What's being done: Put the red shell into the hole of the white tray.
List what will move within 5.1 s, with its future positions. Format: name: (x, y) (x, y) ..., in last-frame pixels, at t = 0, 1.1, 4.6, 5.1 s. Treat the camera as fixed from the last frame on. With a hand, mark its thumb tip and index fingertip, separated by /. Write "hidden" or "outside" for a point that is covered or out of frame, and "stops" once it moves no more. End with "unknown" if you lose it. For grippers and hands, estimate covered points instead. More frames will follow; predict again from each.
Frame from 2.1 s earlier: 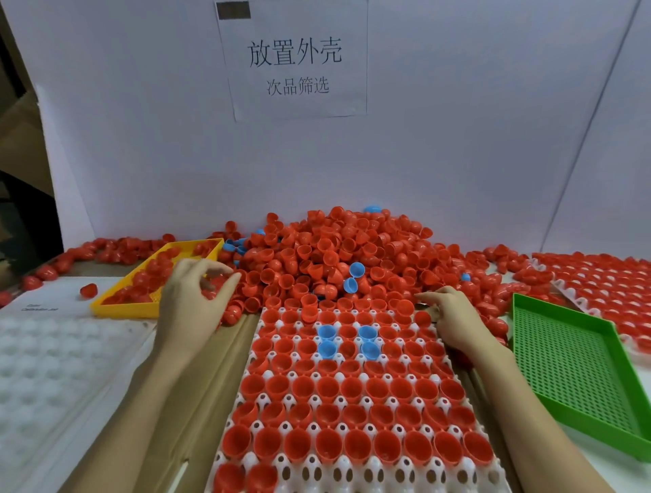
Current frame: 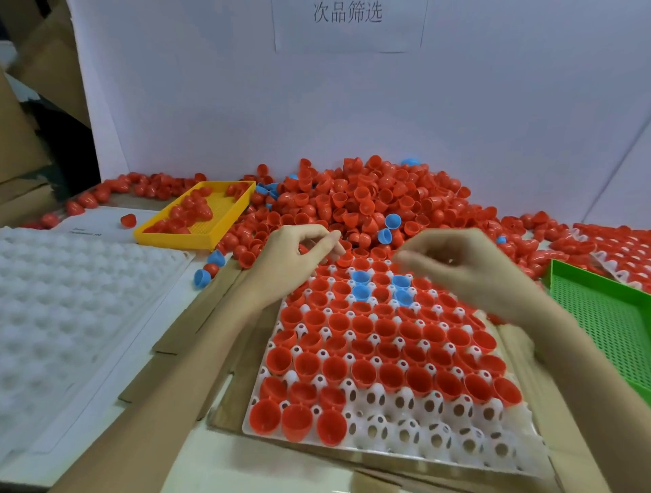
right hand: (397, 264)/(391, 266) (473, 227)/(477, 215) unknown

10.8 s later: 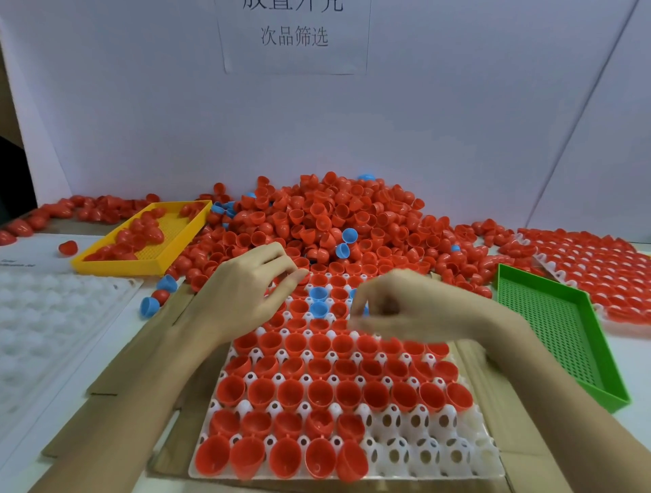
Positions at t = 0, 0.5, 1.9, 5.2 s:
red plastic shell: hidden hidden (322, 266) (381, 423)
red plastic shell: hidden hidden (324, 298) (388, 457)
left hand: (302, 269)/(292, 276) (299, 271)/(291, 277) (325, 273)/(346, 264) (296, 245)/(318, 293)
right hand: (348, 327)/(357, 333) (418, 264)/(403, 248) (332, 292)/(323, 269) (389, 338)/(396, 344)

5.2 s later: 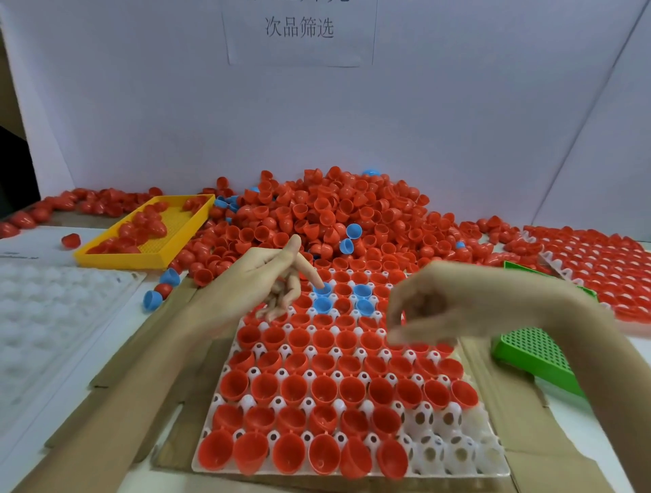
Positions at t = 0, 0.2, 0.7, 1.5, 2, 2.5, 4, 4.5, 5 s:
red plastic shell: hidden hidden hidden hidden (372, 280) hidden (423, 426) (414, 424) (414, 424)
red plastic shell: hidden hidden hidden (363, 273) (384, 258) (395, 260) (468, 396) (427, 461) (426, 456)
red plastic shell: hidden hidden hidden (345, 277) (320, 269) (296, 280) (295, 283) (306, 289) (318, 294)
red plastic shell: hidden hidden hidden hidden (303, 257) (294, 260) (294, 266) (305, 271) (317, 277)
left hand: (301, 239)/(322, 288) (292, 233)/(315, 280) (291, 232)/(314, 277) (349, 284)/(344, 260) (307, 259)/(314, 259) (291, 259)/(309, 258) (290, 261)/(309, 262) unknown
right hand: (395, 335)/(402, 340) (418, 236)/(411, 225) (438, 252)/(422, 247) (355, 283)/(350, 269) (375, 269)/(364, 244) (370, 271)/(382, 259) (416, 420)/(412, 402) (415, 455)/(421, 443) (391, 345)/(398, 351)

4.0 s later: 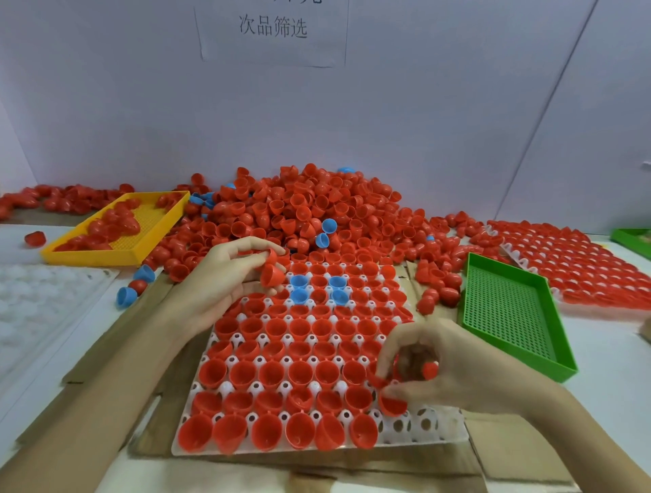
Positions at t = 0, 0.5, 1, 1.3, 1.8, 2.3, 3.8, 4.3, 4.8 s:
red plastic shell: (430, 370) (395, 431) stops
red plastic shell: (272, 274) (283, 279) (294, 284) (296, 279) (307, 277) hidden (421, 429) stops
red plastic shell: (271, 258) (282, 263) (293, 269) (288, 261) hidden hidden (412, 403) stops
right hand: (385, 394)/(381, 378) (384, 426)/(390, 414) (361, 327)/(368, 332) (304, 273)/(295, 262) (308, 268)/(301, 262) (406, 252)/(401, 246) (419, 430)/(412, 409) (424, 361)/(419, 356) (404, 247)/(394, 231)

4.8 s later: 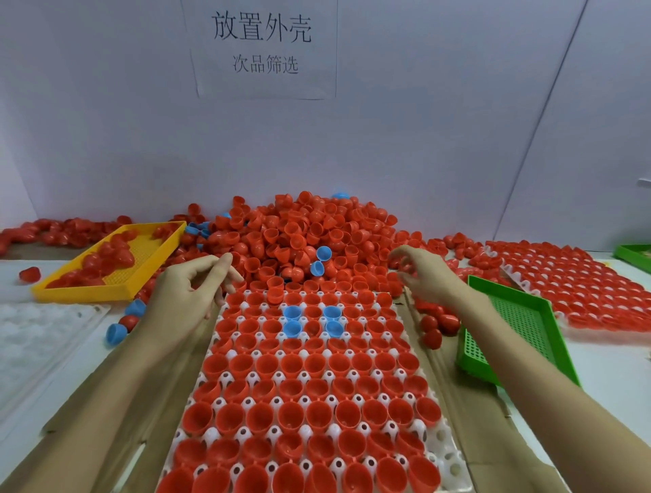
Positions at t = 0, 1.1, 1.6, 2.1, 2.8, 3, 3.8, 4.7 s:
red plastic shell: hidden (372, 244) (335, 252) hidden hidden hidden hidden hidden
red plastic shell: hidden (378, 259) (350, 269) (375, 254) (379, 252) (389, 248) (406, 340) (421, 346)
left hand: (228, 256)/(239, 280) (261, 272)/(265, 268) (348, 284)/(338, 261) (129, 216)/(94, 218) (268, 286)/(261, 293) (262, 287)/(254, 297) (263, 294)/(252, 308) (261, 292)/(242, 311)
right hand: (401, 273)/(389, 257) (386, 250)/(381, 237) (352, 258)/(340, 243) (378, 248)/(373, 243) (388, 251)/(380, 247) (398, 254)/(398, 247) (415, 312)/(411, 327) (421, 341)/(417, 338)

